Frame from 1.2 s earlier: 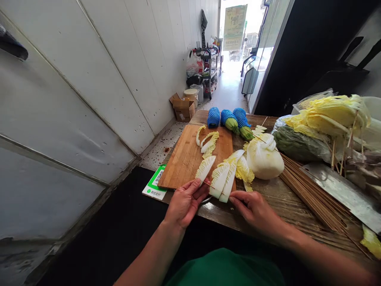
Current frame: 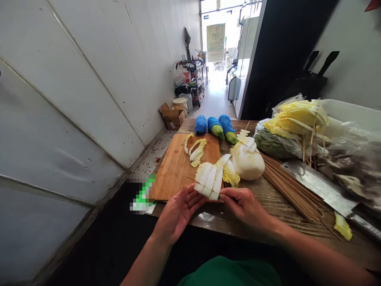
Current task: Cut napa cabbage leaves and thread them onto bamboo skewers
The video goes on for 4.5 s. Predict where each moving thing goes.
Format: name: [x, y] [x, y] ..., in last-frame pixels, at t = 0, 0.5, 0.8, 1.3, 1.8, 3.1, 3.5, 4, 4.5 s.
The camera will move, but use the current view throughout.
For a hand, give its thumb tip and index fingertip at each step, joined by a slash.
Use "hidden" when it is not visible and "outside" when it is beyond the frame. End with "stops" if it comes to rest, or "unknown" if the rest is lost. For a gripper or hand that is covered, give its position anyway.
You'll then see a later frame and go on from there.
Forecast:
bamboo skewer with cabbage strips: [211, 181] [242, 175] [268, 170] [273, 165] [267, 167] [204, 169] stops
pale napa cabbage strip: [202, 176] hidden hidden hidden hidden [197, 167] stops
yellow-edged napa cabbage strip: [223, 160] [225, 158] [222, 156] [217, 151] [182, 187] [163, 170] [166, 167] [167, 174] [168, 170]
left hand: [191, 186]/[198, 186] [231, 164]/[228, 158] [220, 163]/[217, 156] [215, 156]/[217, 149] [182, 163]/[176, 165] [168, 182]/[163, 181] [171, 183]/[163, 178] [175, 189]/[175, 183] [178, 185]/[176, 180]

